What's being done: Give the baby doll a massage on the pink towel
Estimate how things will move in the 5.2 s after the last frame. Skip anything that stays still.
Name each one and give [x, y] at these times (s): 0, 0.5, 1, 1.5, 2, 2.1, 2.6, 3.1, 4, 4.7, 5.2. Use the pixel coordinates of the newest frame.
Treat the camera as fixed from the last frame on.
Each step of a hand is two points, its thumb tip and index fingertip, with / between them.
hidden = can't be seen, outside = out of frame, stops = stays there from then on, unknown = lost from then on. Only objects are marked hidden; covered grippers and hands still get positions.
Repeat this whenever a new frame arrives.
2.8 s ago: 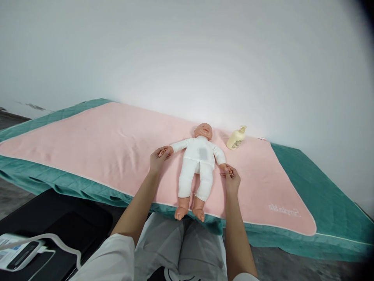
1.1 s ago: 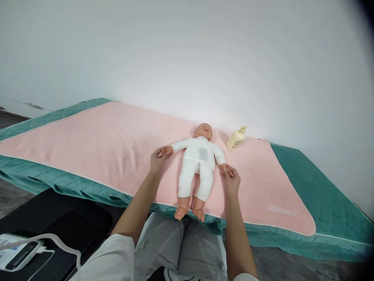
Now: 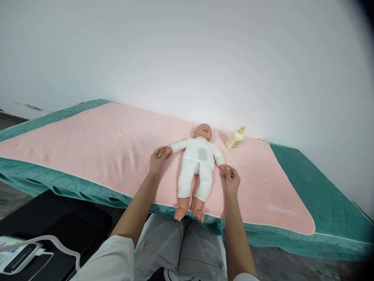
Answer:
left hand: [169, 151]/[167, 148] [168, 153]/[162, 144] [165, 161]/[156, 152] [165, 224]/[161, 207] [184, 217]/[173, 199] [183, 215]/[174, 198] [175, 207]/[166, 195] [182, 187]/[176, 176] [193, 162]/[190, 152] [169, 207]/[166, 196] [169, 211]/[166, 200]
right hand: [228, 167]/[226, 167] [230, 168]/[229, 166] [232, 168]/[233, 167] [232, 168]/[232, 167] [231, 168]/[232, 166] [231, 168]/[232, 166] [227, 169]/[238, 164] [225, 157]/[230, 152] [208, 160]/[205, 153] [226, 170]/[234, 164] [226, 172]/[233, 166]

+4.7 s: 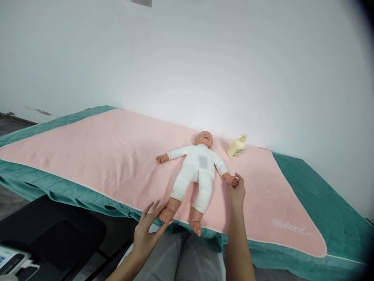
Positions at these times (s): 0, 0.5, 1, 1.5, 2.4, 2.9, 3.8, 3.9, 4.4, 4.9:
left hand: [166, 218]/[163, 206] [166, 223]/[163, 210] [171, 213]/[169, 202] [183, 188]/[179, 176] [179, 205]/[176, 192] [167, 221]/[169, 209] [171, 218]/[169, 201] [172, 215]/[170, 199] [183, 189]/[177, 175] [185, 181]/[178, 166]
right hand: [228, 179]/[235, 173] [227, 182]/[235, 176] [226, 175]/[238, 171] [212, 171]/[211, 163] [224, 174]/[227, 165] [230, 183]/[232, 174] [230, 181]/[236, 172] [230, 177]/[238, 169] [209, 167]/[208, 158] [206, 168]/[203, 161]

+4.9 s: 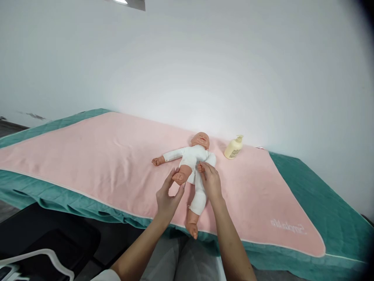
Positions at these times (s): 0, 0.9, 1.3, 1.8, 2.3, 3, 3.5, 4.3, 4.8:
left hand: [181, 184]/[174, 169] [163, 220]/[161, 204] [164, 223]/[163, 209] [163, 224]/[164, 211] [173, 203]/[172, 189] [188, 180]/[186, 168] [179, 200]/[178, 186] [167, 221]/[168, 206] [165, 221]/[166, 208]
right hand: [202, 170]/[199, 163] [224, 180]/[229, 170] [224, 185]/[226, 175] [224, 184]/[227, 175] [216, 170]/[221, 161] [204, 171]/[201, 163] [220, 173]/[224, 165] [225, 184]/[226, 177] [225, 184]/[227, 176]

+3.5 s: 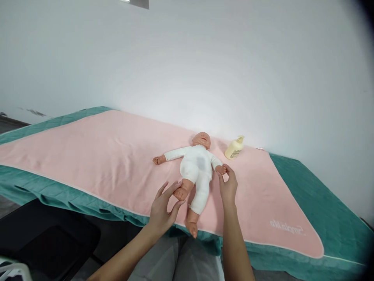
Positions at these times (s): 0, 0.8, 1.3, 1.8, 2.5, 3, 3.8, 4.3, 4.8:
left hand: [180, 199]/[180, 185] [167, 219]/[169, 205] [165, 220]/[166, 207] [175, 199]/[174, 186] [183, 187]/[180, 174] [175, 198]/[173, 184] [164, 220]/[164, 209] [165, 220]/[165, 210] [169, 214]/[170, 203]
right hand: [221, 173]/[225, 165] [226, 184]/[226, 177] [226, 184]/[227, 176] [221, 173]/[228, 164] [206, 172]/[205, 164] [217, 174]/[219, 165] [223, 181]/[230, 174] [223, 183]/[229, 175] [222, 178]/[229, 171]

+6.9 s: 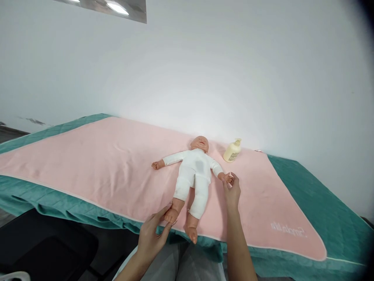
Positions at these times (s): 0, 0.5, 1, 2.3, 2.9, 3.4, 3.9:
left hand: [170, 219]/[170, 206] [167, 226]/[166, 213] [168, 227]/[165, 212] [167, 232]/[165, 218] [167, 235]/[164, 219] [156, 231]/[153, 210] [148, 193]/[155, 186]
right hand: [224, 179]/[230, 173] [223, 183]/[229, 177] [224, 185]/[229, 178] [223, 185]/[229, 178] [223, 185]/[229, 178] [224, 184]/[231, 178] [218, 183]/[214, 178]

